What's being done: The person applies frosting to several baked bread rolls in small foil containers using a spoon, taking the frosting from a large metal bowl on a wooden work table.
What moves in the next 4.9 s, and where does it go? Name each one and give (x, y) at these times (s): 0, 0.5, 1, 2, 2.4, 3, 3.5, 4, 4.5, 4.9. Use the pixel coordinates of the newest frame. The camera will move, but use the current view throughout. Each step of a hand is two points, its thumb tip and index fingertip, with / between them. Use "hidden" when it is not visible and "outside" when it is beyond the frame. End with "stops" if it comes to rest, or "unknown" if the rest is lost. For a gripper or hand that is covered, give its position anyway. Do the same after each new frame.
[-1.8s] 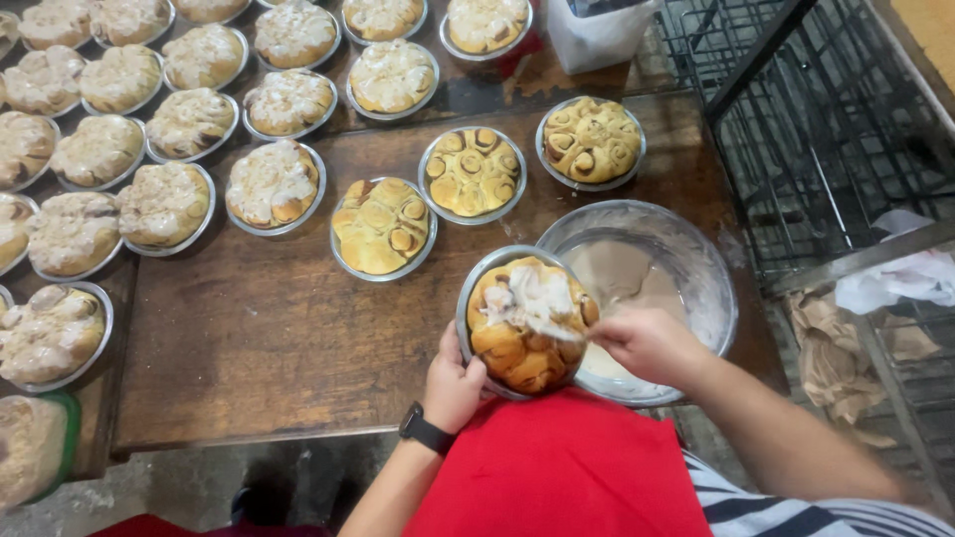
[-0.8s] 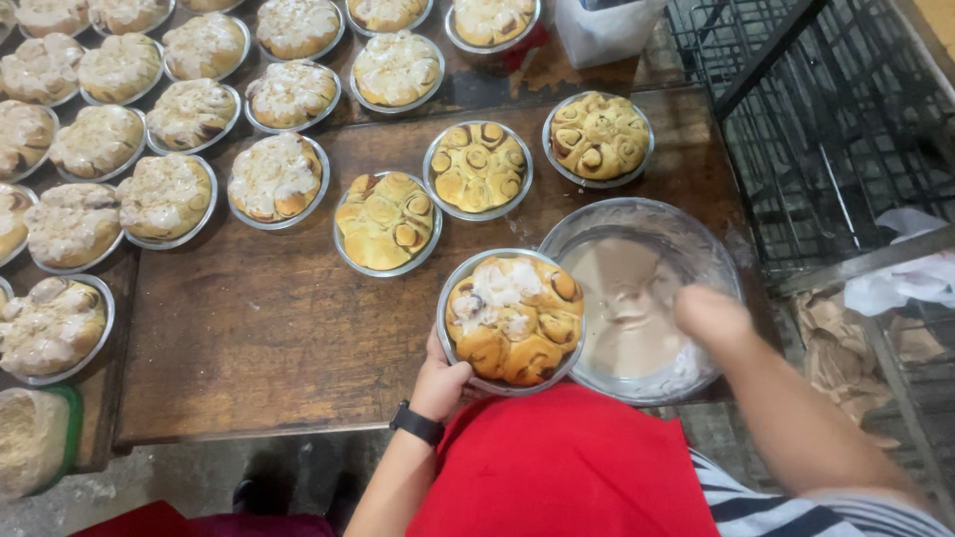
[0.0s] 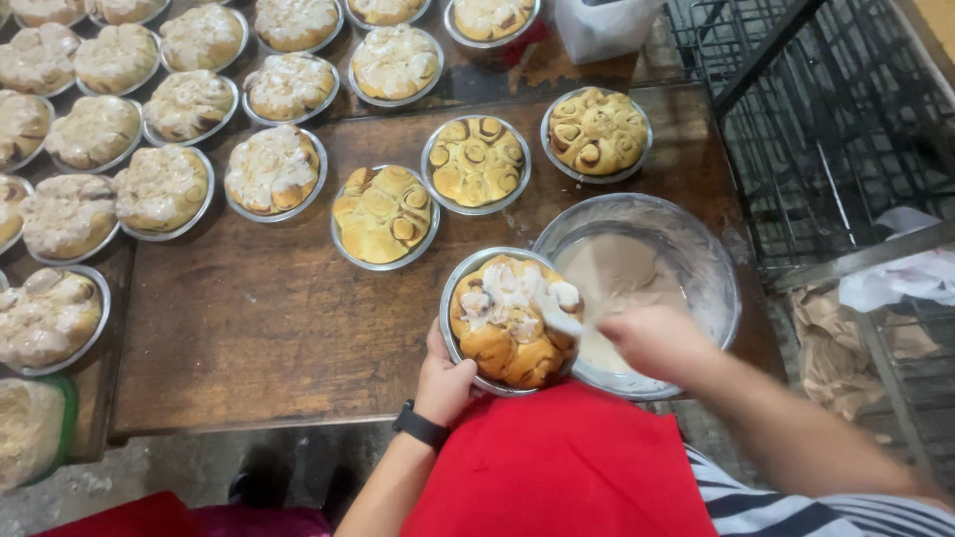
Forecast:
metal spoon: (575, 322) (621, 324) (612, 299) (569, 335) (593, 324) (560, 294) (579, 277) (602, 302) (591, 325) (595, 318)
left hand: (470, 364)/(447, 307) (466, 366)/(444, 311) (469, 365)/(446, 312) (481, 356)/(453, 306) (477, 359)/(456, 309) (481, 358)/(462, 309) (479, 367)/(459, 320) (480, 370)/(457, 324) (466, 352)/(443, 302) (462, 279)/(469, 270)
right hand: (618, 330)/(604, 325) (646, 329)/(636, 318) (644, 323)/(637, 313) (605, 344)/(598, 337) (630, 337)/(618, 332) (588, 296)/(589, 295) (615, 286)/(616, 286) (648, 318)/(634, 312) (617, 340)/(617, 336) (623, 331)/(624, 330)

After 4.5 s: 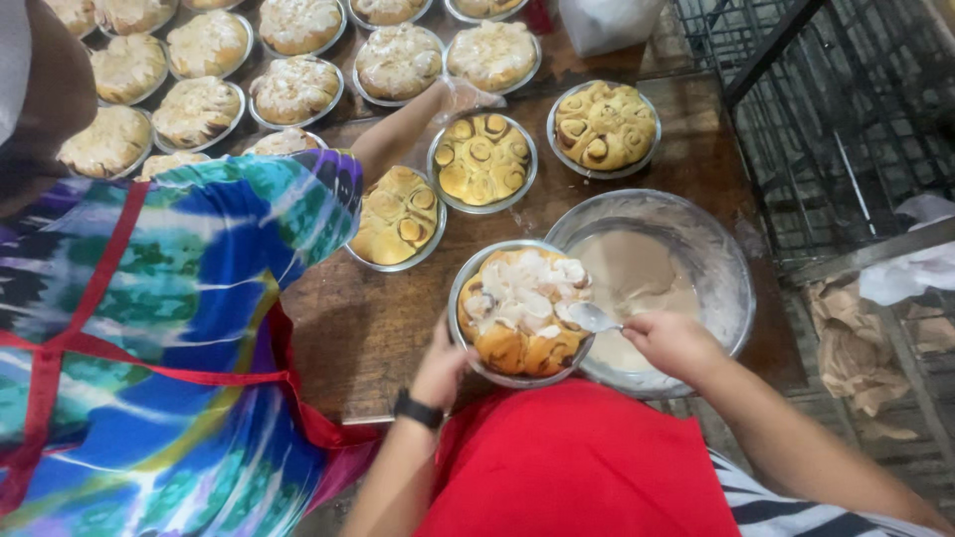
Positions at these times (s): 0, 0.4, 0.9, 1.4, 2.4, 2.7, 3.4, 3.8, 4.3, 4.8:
golden-brown bread roll in foil pan: (522, 312) (524, 308) (508, 313) (511, 315) (503, 296) (504, 293) (510, 298) (512, 294) (512, 285) (505, 276)
metal spoon: (600, 321) (603, 313) (652, 267) (574, 315) (641, 289) (588, 279) (585, 271) (595, 282) (544, 318) (650, 311)
left hand: (474, 350)/(451, 300) (468, 277)/(476, 268) (447, 344)/(458, 308) (473, 361)/(466, 322) (477, 353)/(468, 324) (478, 348)/(470, 320) (478, 351)/(470, 323) (481, 350)/(473, 322) (484, 337)/(472, 309) (491, 333)/(476, 306)
right hand: (627, 335)/(628, 330) (632, 326)/(634, 324) (675, 284)/(669, 285) (613, 315)/(590, 304) (667, 298)/(661, 294) (613, 299)/(600, 291) (627, 286)/(610, 276) (629, 308)/(616, 297) (591, 327)/(569, 319) (683, 319)/(667, 317)

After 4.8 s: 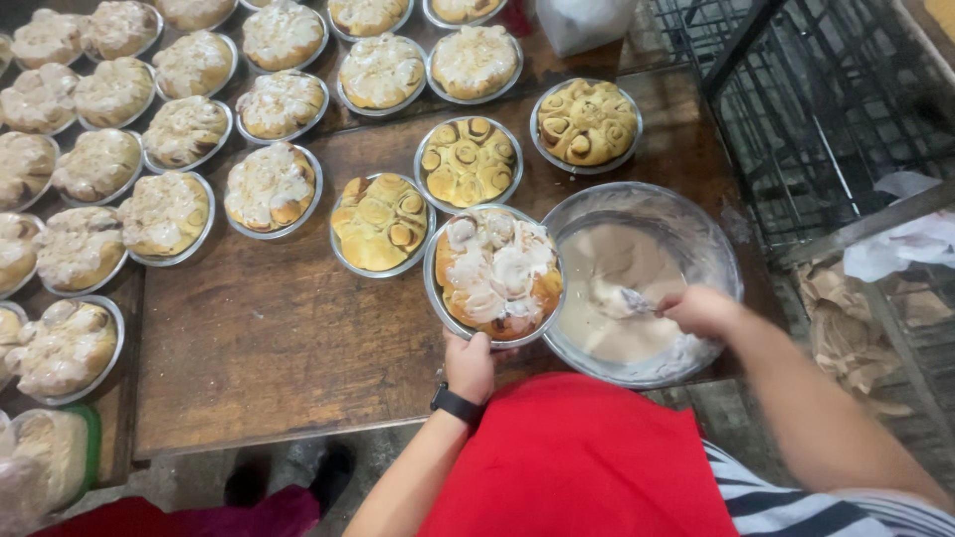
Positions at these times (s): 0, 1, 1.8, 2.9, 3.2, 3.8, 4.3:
golden-brown bread roll in foil pan: (495, 276) (494, 273) (491, 273) (502, 272) (505, 275) (507, 259) (411, 266)
metal spoon: (640, 304) (578, 290) (574, 268) (554, 250) (581, 293) (578, 289) (650, 313)
left hand: (484, 334)/(469, 308) (484, 329)/(472, 306) (480, 330)/(475, 306) (485, 329)/(474, 305) (489, 329)/(476, 306) (495, 313)/(480, 288) (393, 312)/(404, 294)
right hand: (673, 310)/(658, 309) (612, 306)/(605, 299) (607, 280)/(597, 276) (584, 257)/(578, 255) (617, 299)/(611, 293) (608, 311)/(602, 303) (663, 345)/(672, 330)

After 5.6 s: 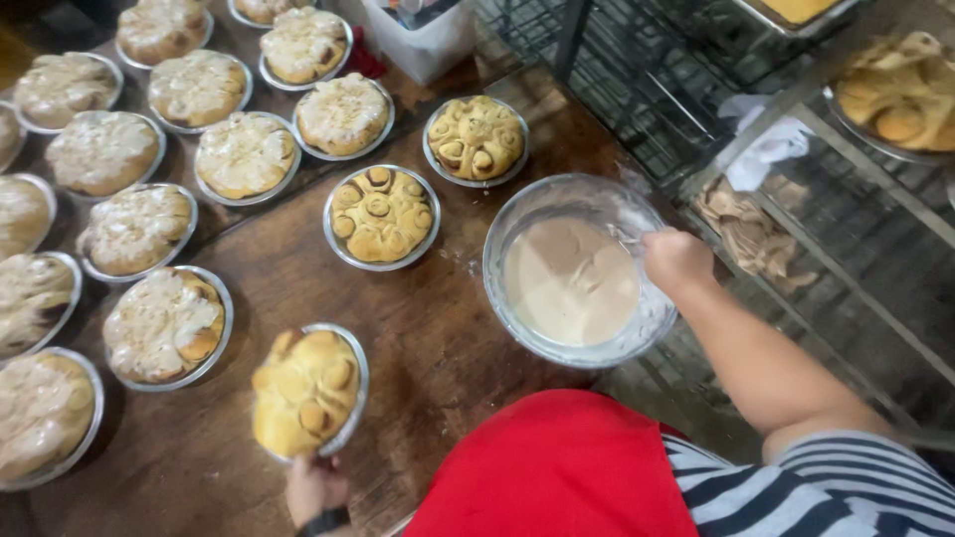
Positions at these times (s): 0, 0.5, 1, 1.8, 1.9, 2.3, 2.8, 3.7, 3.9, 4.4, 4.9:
pale golden bread roll in foil pan: (309, 392) (427, 398) (507, 334) (521, 340) (519, 339) (521, 342) (494, 348) (505, 344) (507, 352) (502, 344) (498, 346)
metal spoon: (627, 239) (559, 259) (508, 309) (516, 321) (531, 327) (541, 334) (533, 315) (520, 283) (557, 311) (556, 273) (536, 309)
left hand: (302, 441)/(300, 430) (408, 482)/(384, 448) (480, 397)/(440, 350) (488, 383)/(452, 325) (481, 386)/(446, 337) (486, 392)/(450, 344) (461, 403)/(424, 358) (482, 412)/(435, 363) (479, 411)/(431, 363) (476, 409)/(434, 359) (467, 410)/(423, 368)
right hand: (655, 248)/(650, 251) (587, 257)/(576, 256) (554, 308)/(542, 305) (564, 313)/(543, 314) (578, 310)/(557, 312) (581, 316)/(568, 316) (619, 241)/(614, 237) (578, 282)/(554, 274) (611, 292)/(578, 296) (588, 294)/(567, 295) (591, 293)/(562, 289)

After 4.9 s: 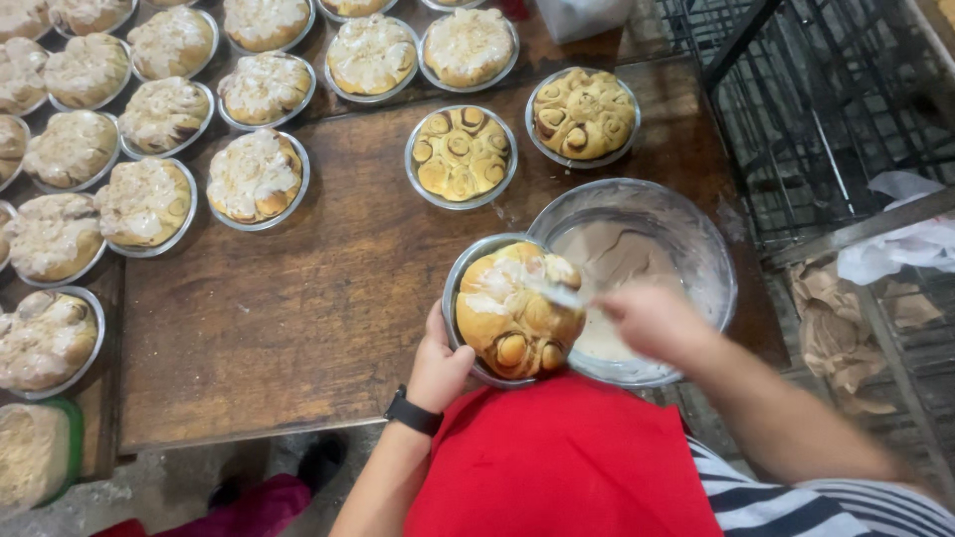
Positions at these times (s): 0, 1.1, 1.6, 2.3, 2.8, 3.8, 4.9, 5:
pale golden bread roll in foil pan: (515, 309) (520, 309) (520, 312) (517, 311) (515, 310) (496, 321) (500, 294) (500, 291)
metal spoon: (569, 297) (520, 310) (559, 332) (544, 254) (557, 250) (646, 284) (515, 296) (522, 313)
left hand: (464, 350)/(447, 297) (478, 332)/(465, 280) (469, 336)/(458, 283) (468, 346)/(453, 292) (467, 349)/(452, 297) (453, 370)/(464, 333) (487, 357)/(494, 327) (483, 354)/(487, 323)
right hand: (627, 308)/(602, 292) (586, 319)/(553, 304) (615, 334)/(579, 329) (576, 261)/(575, 256) (579, 262)/(586, 263) (677, 290)/(677, 290) (562, 309)/(545, 295) (576, 321)/(559, 318)

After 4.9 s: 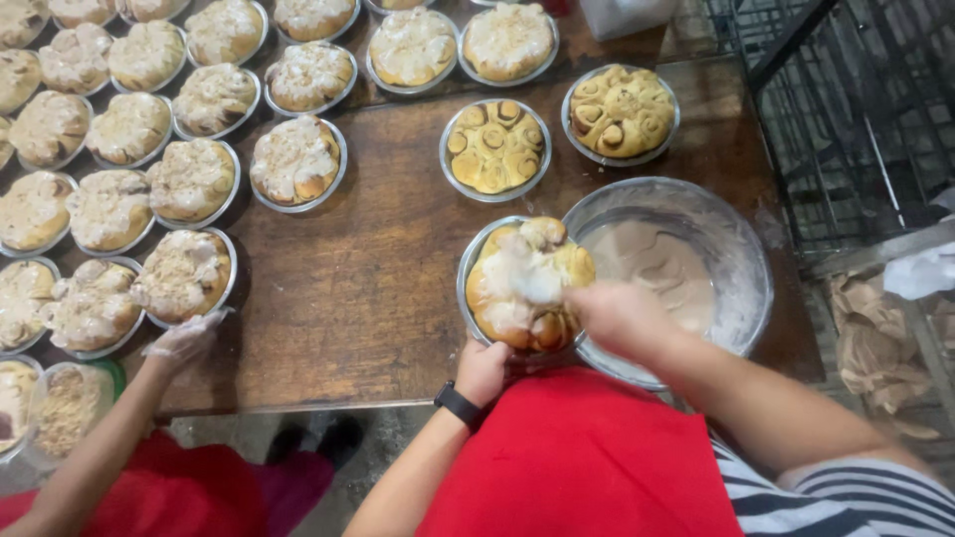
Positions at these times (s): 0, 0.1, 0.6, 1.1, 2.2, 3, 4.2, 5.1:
pale golden bread roll in foil pan: (525, 286) (526, 283) (514, 285) (513, 282) (524, 284) (527, 282) (505, 258) (506, 246)
metal spoon: (540, 288) (547, 305) (645, 286) (588, 250) (603, 238) (594, 235) hidden (565, 292)
left hand: (510, 347)/(519, 318) (506, 344)/(512, 314) (496, 348)/(502, 320) (497, 343)/(496, 317) (499, 348)/(488, 316) (504, 344)/(496, 311) (493, 323)/(497, 294) (507, 303)/(517, 290)
right hand: (587, 302)/(571, 288) (602, 316)/(584, 312) (684, 298)/(671, 297) (621, 282)/(609, 276) (641, 258)/(629, 251) (630, 249)/(619, 238) (716, 287)/(714, 287) (605, 309)/(593, 301)

